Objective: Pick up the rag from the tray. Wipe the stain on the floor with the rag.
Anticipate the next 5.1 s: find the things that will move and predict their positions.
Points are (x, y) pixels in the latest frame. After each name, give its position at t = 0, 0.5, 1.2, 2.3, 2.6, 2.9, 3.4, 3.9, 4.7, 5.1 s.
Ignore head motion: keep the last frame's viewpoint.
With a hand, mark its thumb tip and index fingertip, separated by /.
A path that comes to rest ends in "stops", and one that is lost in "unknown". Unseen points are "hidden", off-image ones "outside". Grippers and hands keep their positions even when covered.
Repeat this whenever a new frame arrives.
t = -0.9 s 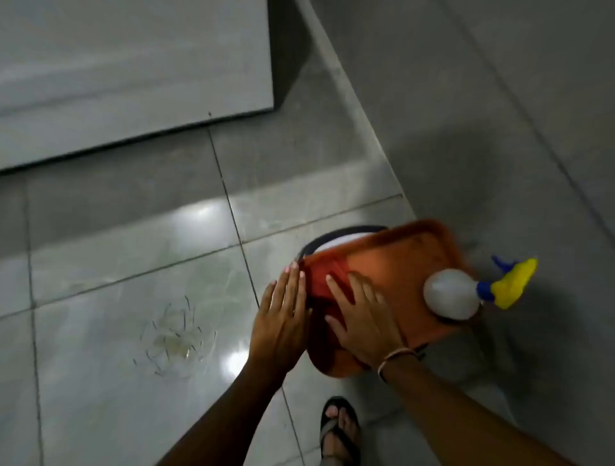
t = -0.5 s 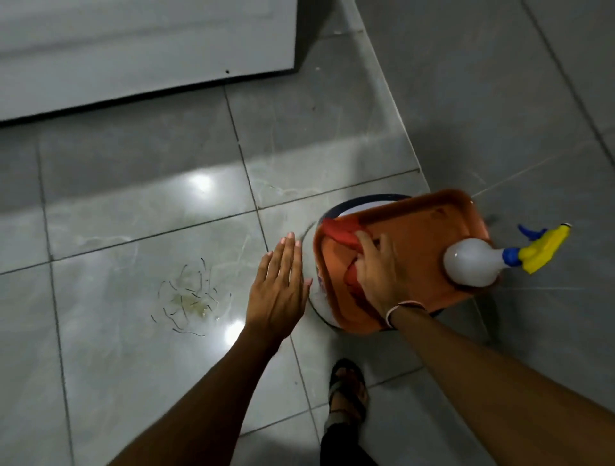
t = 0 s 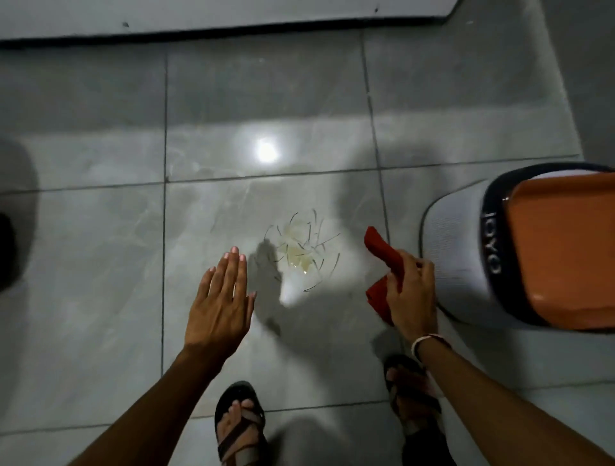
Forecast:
red rag: (385, 274) (346, 234) (345, 232) (304, 303) (318, 210) (288, 303) (281, 261) (349, 232) (298, 303) (312, 226)
left hand: (252, 290)/(237, 257) (230, 300)/(220, 276) stops
right hand: (391, 274)/(399, 252) (331, 231)/(339, 209) (332, 231)/(333, 207) (303, 320)/(284, 307) (310, 220)/(302, 197) (286, 323)/(264, 309) (268, 274)/(257, 251) (331, 236)/(339, 211) (294, 322)/(276, 308) (293, 230)/(295, 206)

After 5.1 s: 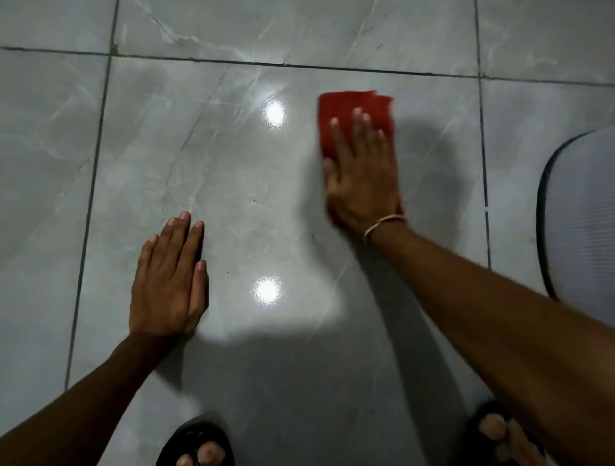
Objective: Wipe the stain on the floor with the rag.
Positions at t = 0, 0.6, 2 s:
red rag: (360, 157) (367, 160) outside
left hand: (198, 263)/(190, 222) (198, 263)/(191, 222) outside
right hand: (326, 160)/(335, 117) (344, 175)/(339, 135) outside

